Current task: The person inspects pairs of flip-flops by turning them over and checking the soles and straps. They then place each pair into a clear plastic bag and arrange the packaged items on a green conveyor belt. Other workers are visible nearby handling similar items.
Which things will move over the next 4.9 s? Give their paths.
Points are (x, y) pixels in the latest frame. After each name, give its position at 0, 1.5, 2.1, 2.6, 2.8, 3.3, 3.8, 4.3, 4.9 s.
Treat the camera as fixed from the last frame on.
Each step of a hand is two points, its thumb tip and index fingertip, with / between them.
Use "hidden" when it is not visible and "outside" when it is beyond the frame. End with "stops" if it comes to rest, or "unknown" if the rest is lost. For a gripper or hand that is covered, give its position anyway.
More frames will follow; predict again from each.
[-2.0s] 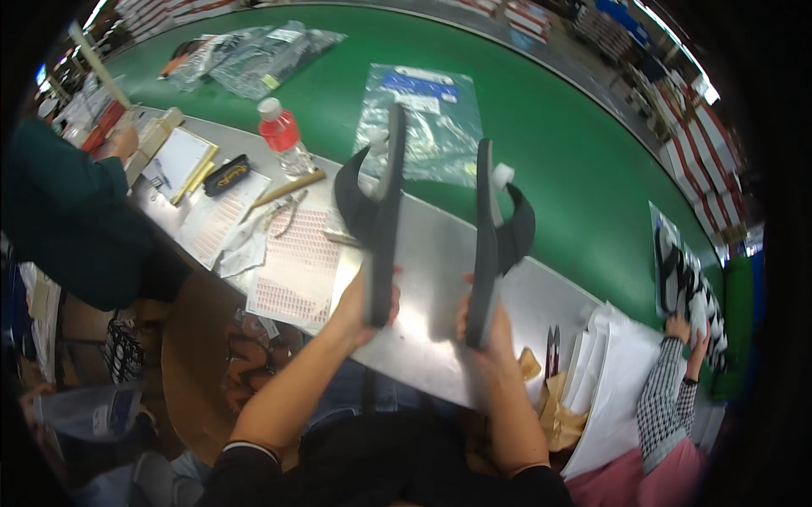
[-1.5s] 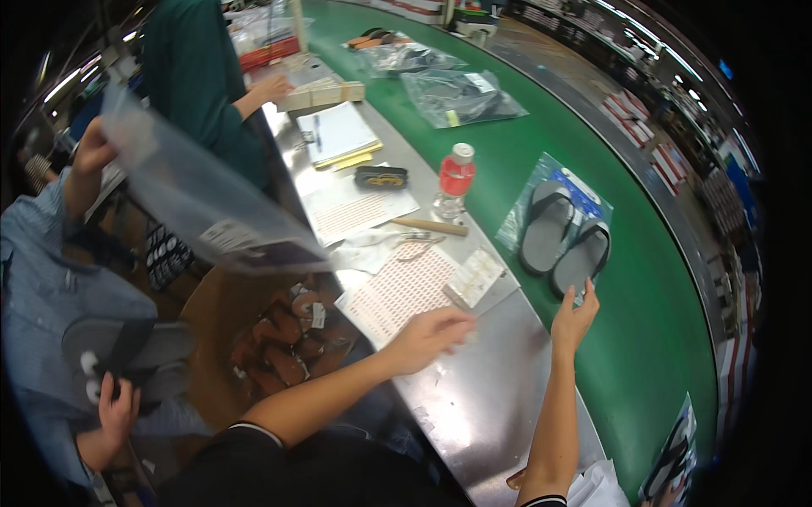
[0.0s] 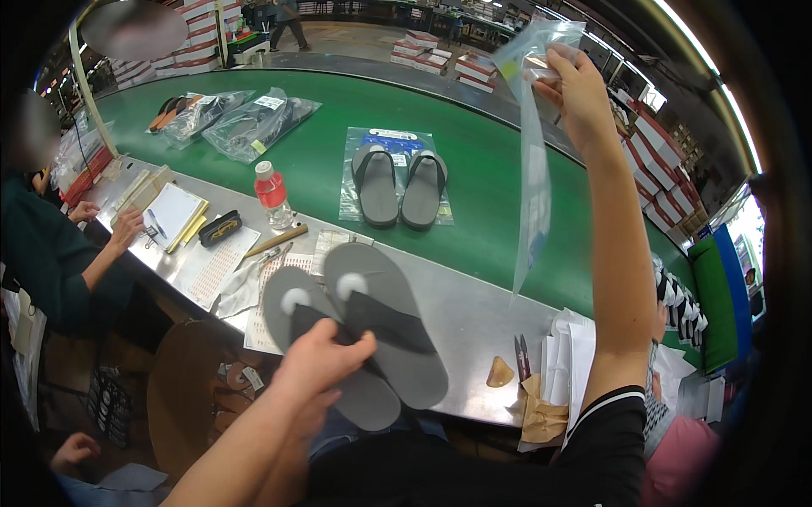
grey flip-flop with black strap: (324, 345) (374, 338) (374, 340) (370, 340) (371, 339) (371, 341) (355, 354) (350, 338) (365, 297)
grey flip-flop with black strap: (387, 323) (428, 338) (426, 340) (418, 345) (424, 342) (430, 354) (409, 359) (437, 343) (456, 305)
clear plastic bag with blue label: (533, 152) (331, 185) (403, 183) (386, 182) (372, 172) stops
left hand: (363, 358)/(351, 349) (385, 383)/(338, 332) (383, 387)/(351, 347) (378, 378)/(351, 343) (377, 378)/(340, 325) (368, 365)/(343, 330) (359, 378)/(378, 376) (339, 372)/(339, 351) (335, 352)/(322, 314)
right hand: (548, 53)/(544, 53) (329, 193)/(325, 169) (371, 165)/(399, 158) (373, 156)/(398, 153) (378, 185)/(399, 168) (447, 347)/(449, 337) (408, 371)/(397, 364) (438, 362)/(442, 338) (466, 358)/(491, 327)

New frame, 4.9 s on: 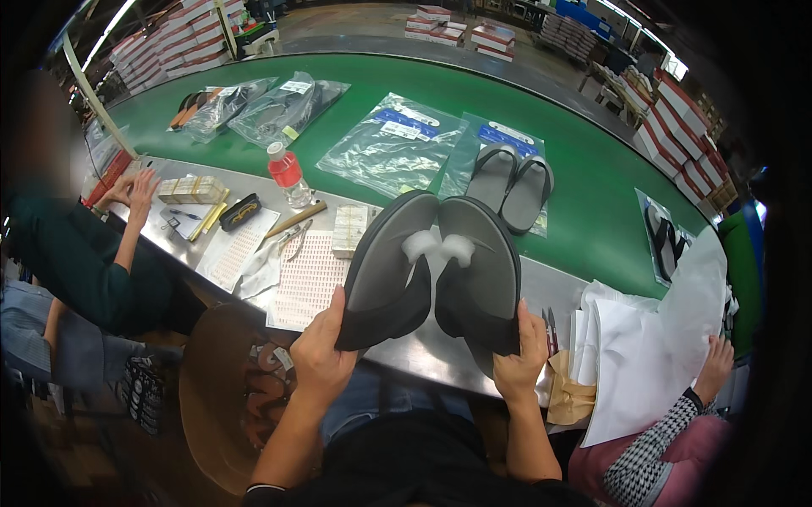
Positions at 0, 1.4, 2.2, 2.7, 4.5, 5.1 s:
grey flip-flop with black strap: (387, 270) (410, 270) (415, 137) stops
grey flip-flop with black strap: (480, 275) (489, 289) (428, 299) (472, 213) (460, 153) (460, 153)
grey flip-flop with black strap: hidden hidden hidden hidden (307, 129) (321, 144)
clear plastic bag with blue label: (289, 110) (289, 110) (289, 110) (289, 110) (314, 123) (320, 135)
left hand: (355, 328)/(339, 287) (396, 298)/(385, 260) (426, 238)/(422, 229) (415, 287)/(417, 279) (287, 160)/(279, 147) (272, 133)/(279, 145)
right hand: (493, 334)/(518, 299) (507, 306)/(498, 281) (454, 364)/(448, 329) (475, 224)/(493, 202) (314, 151)/(320, 131) (325, 126)/(329, 121)

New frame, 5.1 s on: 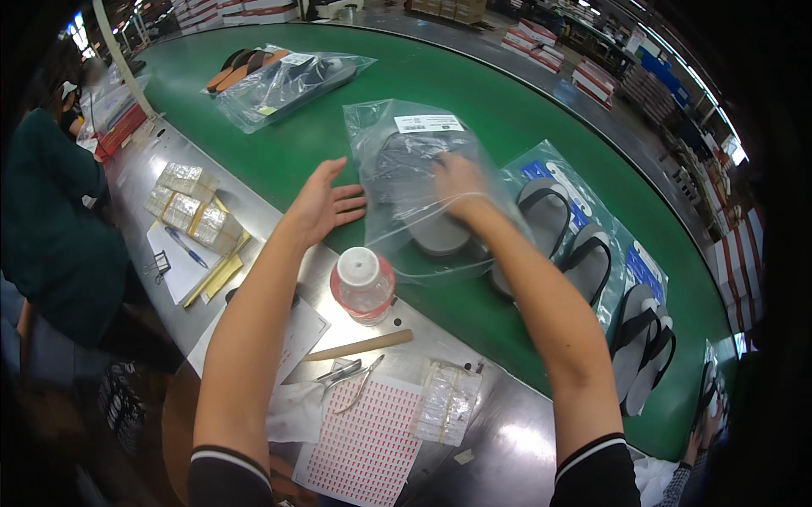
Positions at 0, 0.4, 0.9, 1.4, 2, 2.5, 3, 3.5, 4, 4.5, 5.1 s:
grey flip-flop with black strap: (632, 336) (632, 336) (632, 336) (632, 336) (632, 336) (632, 336) (632, 336) (632, 336) (649, 369) hidden hidden
grey flip-flop with black strap: (652, 361) (652, 361) (652, 361) (652, 361) (652, 361) (652, 361) (652, 361) (652, 361) (676, 372) hidden hidden
grey flip-flop with black strap: (419, 196) (458, 222) (480, 228) (551, 346) (657, 437) outside outside outside (502, 491) (596, 408) (565, 444)
grey flip-flop with black strap: (457, 171) (485, 170) (517, 170) (569, 272) (590, 397) (552, 492) (557, 505) outside (554, 505) (578, 388) (527, 432)
clear plastic bag with blue label: (425, 188) (435, 192) (466, 197) (424, 189) (461, 194) stops
left hand: (343, 157)/(345, 168) (371, 150)/(383, 153) (390, 151)/(402, 157) (351, 115)/(351, 121) outside/(294, 502) outside outside outside outside/(500, 492) (567, 421)/(565, 413) (562, 432)/(564, 423)
right hand: (431, 167)/(434, 156) (480, 201)/(464, 179) (507, 210)/(490, 177) (608, 345)/(596, 318) (620, 439)/(608, 418) outside/(582, 500) outside (635, 448)/(642, 432) (668, 365)/(674, 364) unknown

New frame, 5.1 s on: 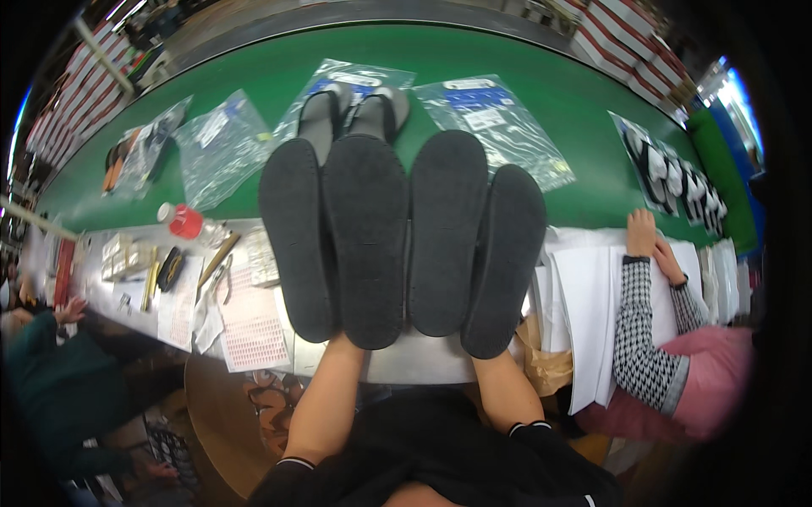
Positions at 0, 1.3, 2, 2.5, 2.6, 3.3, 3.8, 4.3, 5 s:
grey flip-flop with black strap: hidden hidden hidden (511, 131) (499, 142) stops
grey flip-flop with black strap: (368, 241) (358, 245) (367, 242) (370, 242) (368, 245) (346, 292) (334, 302) (337, 297) (307, 259)
grey flip-flop with black strap: (297, 241) (299, 243) (293, 242) (288, 243) (288, 245) (400, 280) (397, 291) (421, 284) (401, 246)
left hand: (362, 234)/(379, 230) (359, 246)/(375, 242) (351, 245)/(367, 241) (337, 257)/(353, 250) (328, 259)/(344, 252) (319, 313)/(324, 308) (340, 341)/(365, 356) (336, 354)/(345, 333) (292, 333)/(265, 306)

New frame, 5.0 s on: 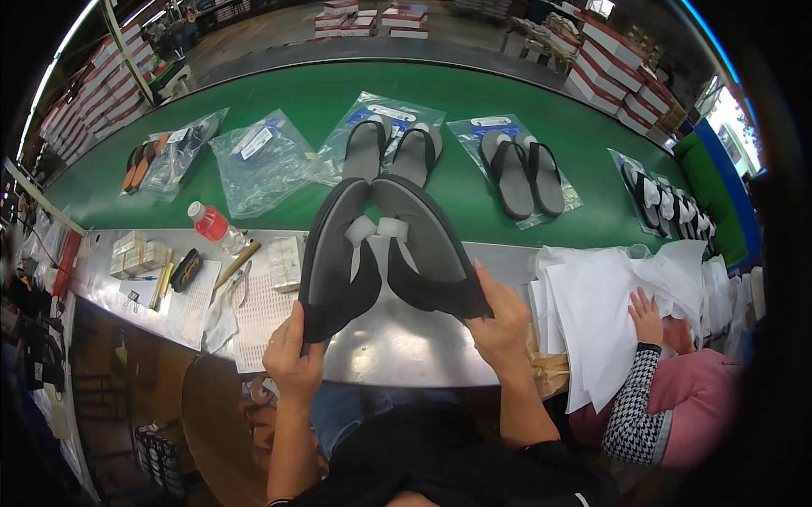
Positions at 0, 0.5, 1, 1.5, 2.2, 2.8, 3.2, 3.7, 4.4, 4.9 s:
grey flip-flop with black strap: (337, 264) (355, 286) (348, 282) (320, 276) (257, 168) stops
grey flip-flop with black strap: (429, 251) (440, 279) (413, 281) (379, 267) (323, 167) stops
grey flip-flop with black strap: hidden hidden hidden hidden hidden hidden hidden (192, 184) (210, 176) (209, 193)
grey flip-flop with black strap: hidden hidden hidden hidden hidden hidden hidden (217, 166) (227, 154) (218, 152)
clear plastic bag with blue label: (184, 152) (184, 152) (184, 152) (184, 152) (184, 152) (184, 152) (184, 157) (206, 174) (218, 174) (230, 176)
left hand: (319, 331)/(298, 300) (336, 323)/(314, 283) (353, 329)/(379, 327) (322, 310)/(343, 309) (275, 231)/(275, 221) (177, 191)/(175, 197) (208, 173)/(205, 171) (201, 211)/(192, 198) (188, 178)/(187, 176) (177, 211)/(186, 197)
right hand: (470, 305)/(477, 261) (463, 297)/(467, 265) (423, 309)/(399, 318) (389, 286)/(373, 290) (332, 213)/(336, 201) (320, 239)/(318, 231) (325, 238)/(322, 230) (235, 204)/(236, 203) (209, 166)/(218, 152) (216, 158)/(213, 148)

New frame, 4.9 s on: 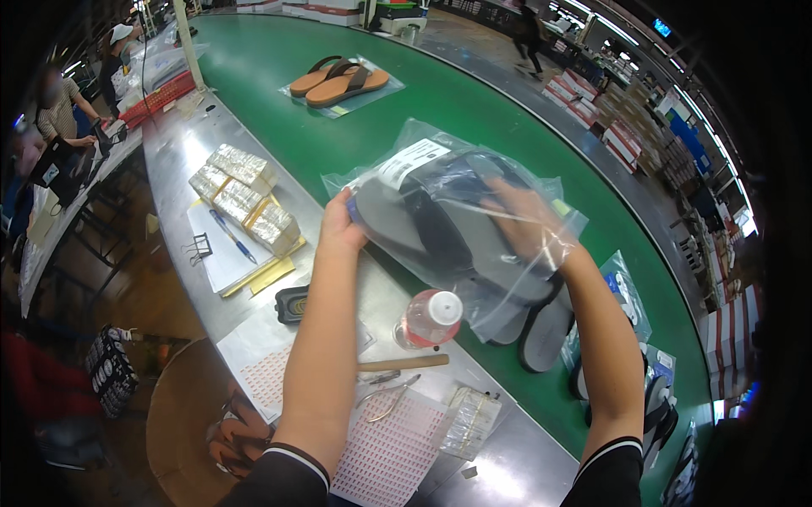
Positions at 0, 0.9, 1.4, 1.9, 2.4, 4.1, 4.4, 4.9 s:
grey flip-flop with black strap: (438, 241) (594, 420) (522, 500) (501, 484) (499, 485) (270, 498) (272, 492) outside
grey flip-flop with black strap: (488, 196) (621, 391) (563, 506) outside outside outside stops
clear plastic bag with blue label: (457, 222) (422, 186) (423, 194) stops
white cloth rag: (332, 419) (332, 419) (332, 419) (332, 419) (332, 419) (332, 419) (388, 450) (432, 496)
left hand: (344, 185)/(368, 177) (410, 240)/(413, 213) (466, 494)/(465, 457) (470, 492)/(467, 480) (471, 491)/(468, 487) (234, 505)/(245, 497) (225, 498)/(242, 484) (303, 501)/(362, 490)
right hand: (488, 208)/(485, 182) (624, 427)/(619, 416) outside/(553, 496) outside/(538, 500) outside/(536, 506) (412, 386)/(411, 375) (460, 413)/(465, 401) (538, 490)/(525, 478)

